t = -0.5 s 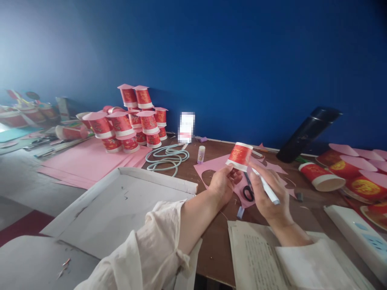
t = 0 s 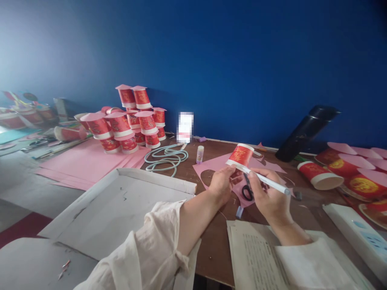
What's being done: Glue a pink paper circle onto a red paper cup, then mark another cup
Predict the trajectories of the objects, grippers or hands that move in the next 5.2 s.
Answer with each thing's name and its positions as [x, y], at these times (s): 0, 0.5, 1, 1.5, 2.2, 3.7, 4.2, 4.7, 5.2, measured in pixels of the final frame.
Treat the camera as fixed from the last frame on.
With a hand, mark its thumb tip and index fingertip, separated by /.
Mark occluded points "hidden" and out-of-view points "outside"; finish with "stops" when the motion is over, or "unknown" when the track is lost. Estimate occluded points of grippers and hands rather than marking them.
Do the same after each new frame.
red paper cup: [241, 157] [242, 157] [242, 159] [244, 161] [245, 161] [245, 156] [256, 165] [257, 168] [255, 169]
white marker pen: [269, 183] [269, 183] [270, 182] [271, 182] [277, 180] [278, 175] [286, 173] stops
left hand: [237, 165]/[238, 166] [243, 165]/[243, 170] [244, 166]/[245, 171] [246, 169]/[247, 175] [242, 171]/[247, 174] [234, 166]/[237, 167] [241, 172]/[244, 173] [248, 168]/[252, 169] [258, 167]/[260, 165]
right hand: [252, 174]/[251, 171] [252, 174]/[251, 170] [252, 174]/[251, 171] [252, 174]/[251, 171] [259, 172]/[256, 168] [265, 166]/[270, 163] [276, 163]/[280, 160] [274, 164]/[274, 160] [273, 163]/[277, 159]

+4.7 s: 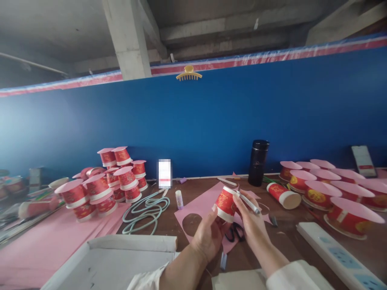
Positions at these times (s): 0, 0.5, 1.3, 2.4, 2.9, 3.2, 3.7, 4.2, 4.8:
red paper cup: [226, 204] [223, 206] [212, 200] stops
white marker pen: [248, 202] [246, 205] [236, 218] [239, 221] [240, 219] [240, 220] [242, 220] [242, 218] [243, 216]
left hand: [217, 207]/[222, 206] [224, 204]/[227, 200] [212, 200]/[213, 197] [217, 204]/[218, 202] [219, 205]/[219, 202] unknown
right hand: [236, 197]/[240, 192] [233, 198]/[239, 191] [226, 214]/[222, 203] [226, 213]/[225, 207] [226, 212]/[225, 207] [227, 211]/[224, 206] [228, 212]/[226, 205] [229, 210]/[226, 205] [230, 207]/[228, 204]

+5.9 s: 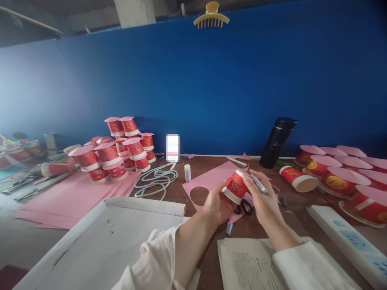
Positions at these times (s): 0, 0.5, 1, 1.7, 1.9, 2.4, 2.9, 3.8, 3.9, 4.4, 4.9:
red paper cup: [236, 187] [231, 185] [226, 184] stops
white marker pen: [258, 183] [254, 188] [253, 193] stops
right hand: [246, 177]/[250, 171] [246, 179]/[245, 170] [240, 186]/[237, 179] stops

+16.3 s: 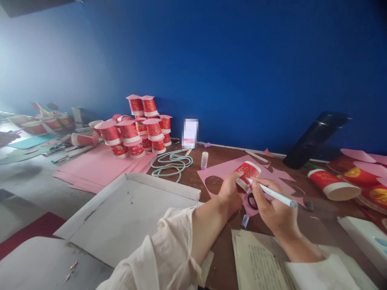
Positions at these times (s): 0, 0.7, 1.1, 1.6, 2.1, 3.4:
right hand: [254, 185]/[253, 180] [254, 185]/[253, 180] [255, 184]/[253, 179] [256, 184]/[255, 179] [265, 182]/[259, 172] [264, 182]/[262, 173]

